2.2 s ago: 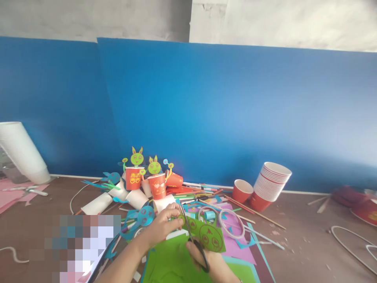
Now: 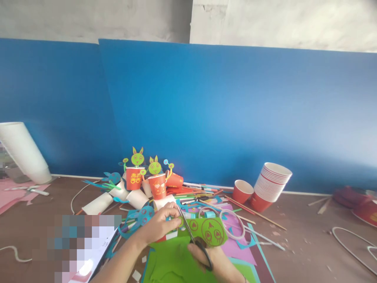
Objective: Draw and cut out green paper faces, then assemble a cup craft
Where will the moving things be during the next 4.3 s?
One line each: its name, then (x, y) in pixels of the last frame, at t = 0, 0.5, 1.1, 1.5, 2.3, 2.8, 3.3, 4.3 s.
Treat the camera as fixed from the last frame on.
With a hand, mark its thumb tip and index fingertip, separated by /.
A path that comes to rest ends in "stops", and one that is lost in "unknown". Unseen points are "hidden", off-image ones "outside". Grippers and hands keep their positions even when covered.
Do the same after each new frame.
black-handled scissors: (193, 239) (193, 240) (192, 245) (192, 244) (193, 248) (192, 248) (193, 242) (199, 231)
green paper piece with drawn faces: (205, 230) (204, 230) (201, 233) (199, 232) (197, 233) (196, 233) (196, 231) (198, 216)
left hand: (180, 220)/(175, 226) (180, 220)/(175, 226) (180, 225)/(173, 228) (178, 228)/(173, 231) (177, 232)/(174, 233) (176, 231)/(174, 233) (179, 232)/(173, 236) (186, 217)/(187, 224)
right hand: (187, 246)/(200, 259) (189, 247)/(201, 259) (188, 253)/(200, 264) (188, 253)/(200, 264) (189, 259)/(193, 260) (188, 258)/(191, 256) (186, 251)/(191, 254) (190, 236)/(196, 240)

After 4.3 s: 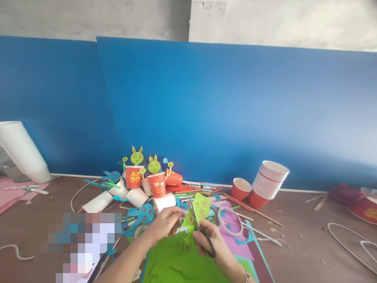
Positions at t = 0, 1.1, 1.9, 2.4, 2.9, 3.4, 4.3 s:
green paper piece with drawn faces: (197, 214) (181, 208) (181, 211) stops
left hand: (185, 215)/(186, 221) (187, 213)/(190, 219) (190, 216)/(193, 221) (190, 216)/(194, 220) (190, 216)/(193, 217) (189, 217)/(194, 220) (188, 217)/(188, 216)
right hand: (190, 233)/(196, 237) (185, 230)/(185, 232) (186, 230)/(187, 234) (187, 229)/(186, 233) (189, 229)/(187, 235) stops

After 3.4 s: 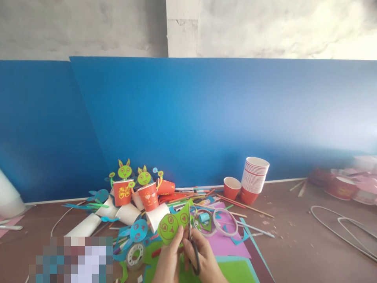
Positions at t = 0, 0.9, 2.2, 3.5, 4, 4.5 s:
left hand: (183, 226)/(190, 228) (182, 226)/(183, 224) (183, 224)/(180, 216) (181, 224)/(179, 221) (182, 226)/(179, 220) (181, 225)/(179, 224)

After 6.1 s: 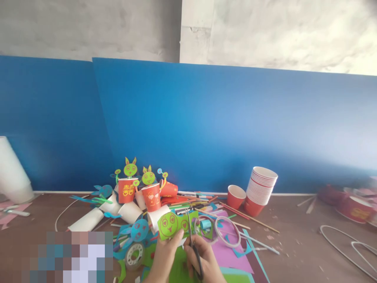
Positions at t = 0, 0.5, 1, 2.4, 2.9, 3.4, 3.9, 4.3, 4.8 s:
green paper piece with drawn faces: (176, 225) (173, 230) (173, 228) (174, 225) (172, 225) (171, 224) (178, 218) stops
left hand: (184, 228)/(181, 227) (183, 230)/(185, 234) (185, 230)/(185, 229) (186, 231)/(188, 225) (183, 235)/(188, 230) (181, 235)/(186, 233) (185, 226)/(187, 222) stops
right hand: (183, 243)/(186, 250) (181, 250)/(181, 255) (182, 247)/(184, 255) (180, 249)/(183, 255) (179, 252)/(184, 241) (179, 255)/(184, 243) (181, 247)/(185, 232) (181, 247)/(185, 234) (181, 247)/(186, 237)

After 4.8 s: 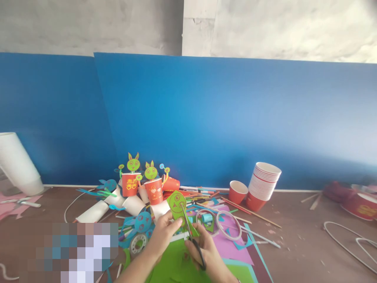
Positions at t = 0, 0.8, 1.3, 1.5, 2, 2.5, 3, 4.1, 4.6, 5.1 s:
green paper piece with drawn faces: (180, 211) (182, 210) (183, 210) (183, 210) (186, 212) (186, 212) (187, 214) (191, 214) (192, 215) (194, 218)
left hand: (186, 218)/(189, 215) (187, 223)/(190, 213) (185, 222)/(189, 215) (186, 221)/(189, 215) (184, 222)/(190, 214) (184, 222)/(190, 213) (183, 226)/(189, 213) (184, 222)/(185, 229) (183, 221)/(184, 229) (185, 221)/(183, 235)

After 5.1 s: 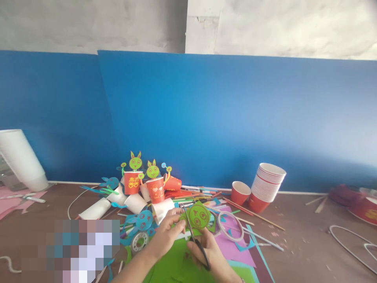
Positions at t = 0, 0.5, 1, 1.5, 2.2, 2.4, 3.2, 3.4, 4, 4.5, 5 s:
green paper piece with drawn faces: (196, 218) (194, 221) (196, 224) (196, 226) (197, 222) (198, 228) (196, 232) (196, 232) (196, 233) stops
left hand: (186, 220)/(185, 235) (185, 223)/(182, 236) (185, 224)/(180, 236) (184, 225)/(179, 236) (186, 220)/(187, 231) (187, 223)/(185, 236) (185, 220)/(183, 232) (187, 220)/(184, 232) (183, 222)/(179, 232) (181, 223)/(175, 231) (178, 222)/(174, 229)
right hand: (184, 241)/(186, 230) (183, 244)/(185, 234) (182, 247)/(183, 234) (183, 247)/(185, 234) (185, 240)/(189, 245) (185, 243)/(191, 249) (186, 241)/(187, 231) (186, 242)/(187, 233) (183, 244)/(183, 233) (183, 247)/(183, 237) (183, 249)/(184, 234)

